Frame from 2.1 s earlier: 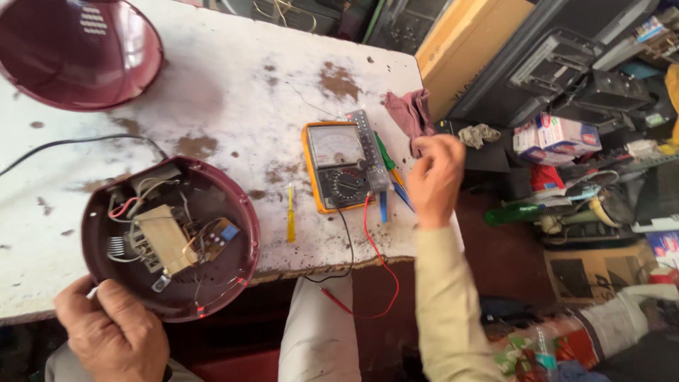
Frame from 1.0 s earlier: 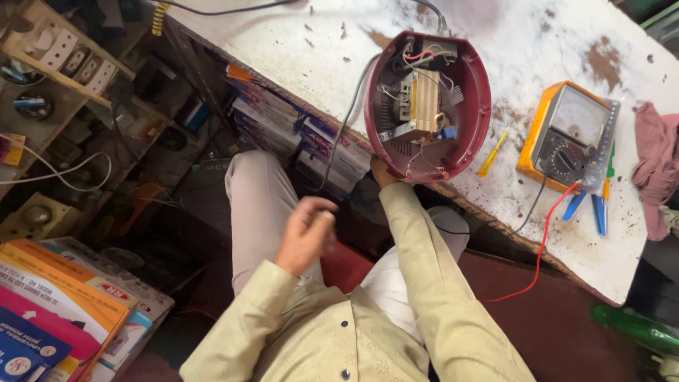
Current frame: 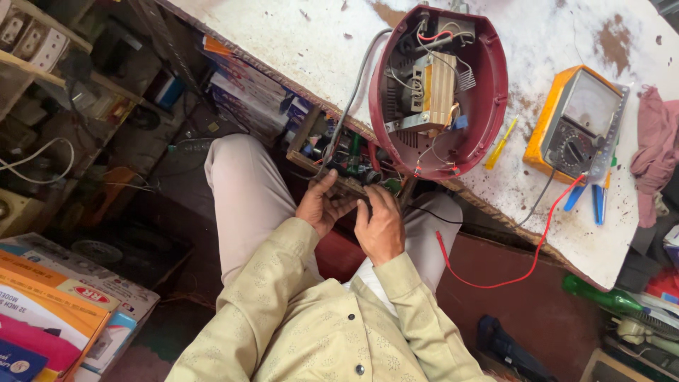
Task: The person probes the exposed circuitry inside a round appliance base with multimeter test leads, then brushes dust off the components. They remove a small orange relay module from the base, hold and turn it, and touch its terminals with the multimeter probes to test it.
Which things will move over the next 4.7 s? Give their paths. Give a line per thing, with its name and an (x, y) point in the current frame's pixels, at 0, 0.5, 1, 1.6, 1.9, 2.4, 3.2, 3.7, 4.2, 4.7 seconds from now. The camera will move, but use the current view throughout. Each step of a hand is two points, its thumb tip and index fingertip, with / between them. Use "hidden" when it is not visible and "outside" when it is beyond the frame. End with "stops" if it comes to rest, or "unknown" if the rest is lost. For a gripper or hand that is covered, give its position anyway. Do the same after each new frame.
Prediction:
red-handled paintbrush: hidden (374, 154) (374, 154) (374, 154) (378, 157) (394, 195) (552, 237) (469, 199) outside outside
gray power cord: (349, 103) (349, 103) (299, 85) (306, 78) stops
left hand: (342, 152)/(344, 153) (338, 153)/(336, 153) (298, 105)/(280, 105) (338, 163)/(332, 177) (341, 177)/(335, 181) (351, 173)/(347, 172) (356, 149)/(359, 140) (356, 174)/(369, 175) (361, 99)/(352, 64) (368, 97)/(359, 67)
right hand: (356, 189)/(362, 172) (361, 188)/(364, 182) (363, 195)/(364, 188) (382, 157)/(385, 156) (384, 141)/(384, 131) (413, 219)/(422, 210) (599, 256)/(621, 252) (444, 196)/(459, 181) outside outside

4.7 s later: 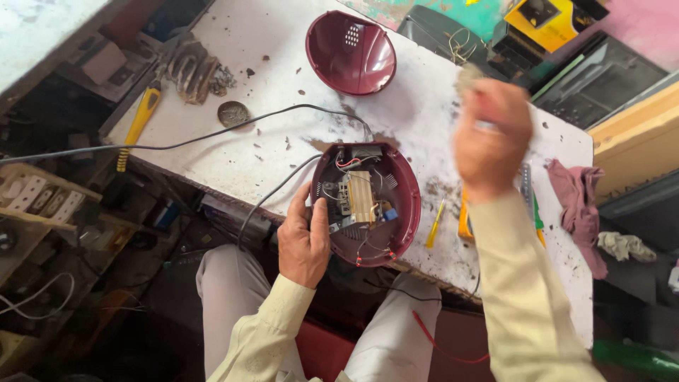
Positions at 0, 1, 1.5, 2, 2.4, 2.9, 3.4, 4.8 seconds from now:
orange relay circuit board with wires: hidden hidden hidden hidden hidden (316, 248) (365, 327) (489, 316)
wooden drawer of parts: hidden hidden (314, 231) (312, 248) (299, 246) (297, 248) hidden hidden
left hand: (323, 202)/(313, 180) (318, 282)/(303, 264) (312, 256)/(312, 254) (300, 249)/(311, 242) (311, 254)/(304, 253) (318, 247)/(324, 239) (313, 222)/(329, 218) (436, 337)/(483, 302)
right hand: (467, 99)/(470, 98) (326, 219)/(333, 203) (318, 228)/(323, 215) (314, 253)/(315, 246) (288, 206)/(301, 215) (320, 244)/(322, 235) (381, 335)/(376, 322) (507, 334)/(501, 318)

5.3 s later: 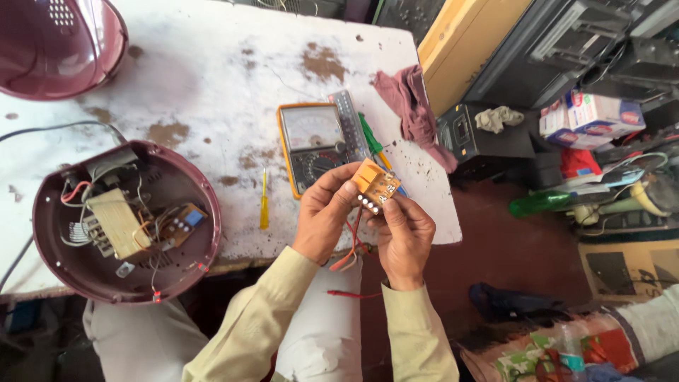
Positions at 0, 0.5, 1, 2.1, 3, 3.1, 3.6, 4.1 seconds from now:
orange relay circuit board with wires: (375, 185) (388, 185) (394, 187) (371, 191) (371, 199) (371, 203) (374, 209) (378, 209)
left hand: (356, 181)/(365, 163) (370, 200)/(370, 168) (376, 204)/(376, 172) (351, 199)/(373, 174) (348, 192)/(376, 179) (348, 191)/(379, 180) (355, 197)/(387, 191) (356, 192)/(389, 186)
right hand: (391, 203)/(385, 193) (409, 201)/(401, 193) (417, 202)/(406, 194) (370, 211)/(376, 200) (399, 226)/(403, 214) (416, 227)/(413, 216) (434, 180)/(426, 167) (430, 178)/(406, 182)

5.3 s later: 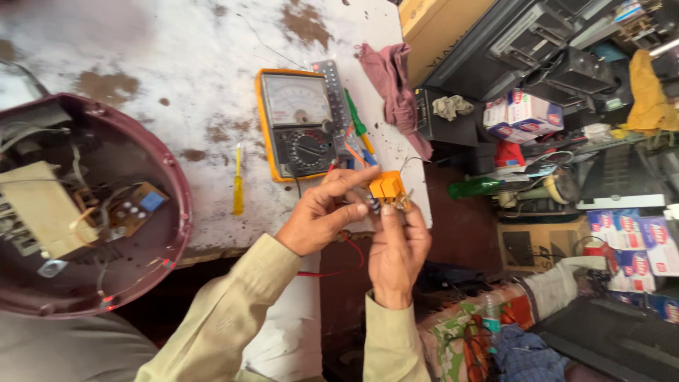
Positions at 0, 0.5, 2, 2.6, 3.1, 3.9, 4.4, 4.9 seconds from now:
orange relay circuit board with wires: (387, 191) (380, 196) (373, 188) stops
right hand: (390, 208)/(392, 188) (382, 215)/(380, 200) (374, 208)/(380, 193) stops

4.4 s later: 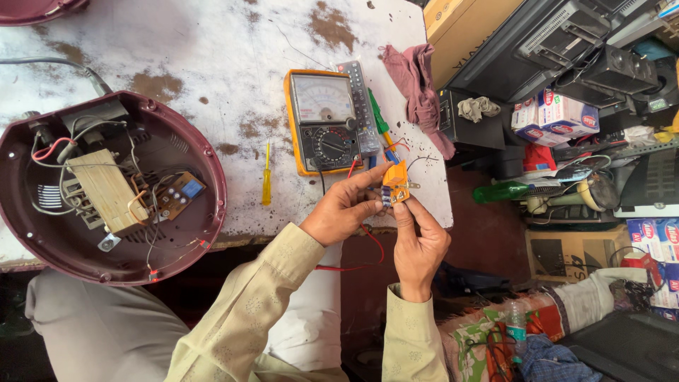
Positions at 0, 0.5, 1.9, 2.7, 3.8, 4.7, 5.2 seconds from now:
orange relay circuit board with wires: (395, 186) (394, 186) (395, 186) (400, 189) (398, 196) (396, 200) (347, 241)
left hand: (383, 207)/(395, 162) (382, 206)/(395, 161) (381, 209)/(393, 164) (384, 212)/(395, 168) (380, 203)/(387, 183) (378, 215)/(379, 170) (325, 270)/(313, 236)
right hand: (398, 203)/(401, 189) (397, 202)/(401, 189) (397, 205)/(400, 191) (403, 207)/(402, 193) (419, 209)/(410, 201) (408, 208)/(418, 187) (362, 253)/(366, 214)

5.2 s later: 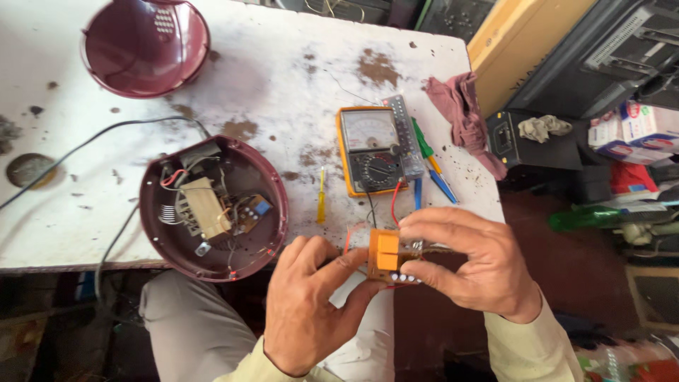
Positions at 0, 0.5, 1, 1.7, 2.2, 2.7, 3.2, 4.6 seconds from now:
orange relay circuit board with wires: (394, 257) (386, 269) (387, 254) (401, 243) (404, 240) (407, 239) (406, 236) (395, 234)
left hand: (375, 285)/(362, 252) (388, 299)/(379, 239) (387, 279)/(382, 228) (400, 265)/(395, 220) (407, 261)/(399, 220) (408, 259)/(401, 217) (407, 257)/(401, 213) (390, 265)/(375, 208)
right hand: (408, 268)/(410, 230) (396, 271)/(393, 247) (403, 239)/(396, 229) (419, 231)/(412, 221) (423, 232)/(415, 220) (429, 232)/(418, 219) (426, 231)/(417, 216) (407, 220)/(403, 212)

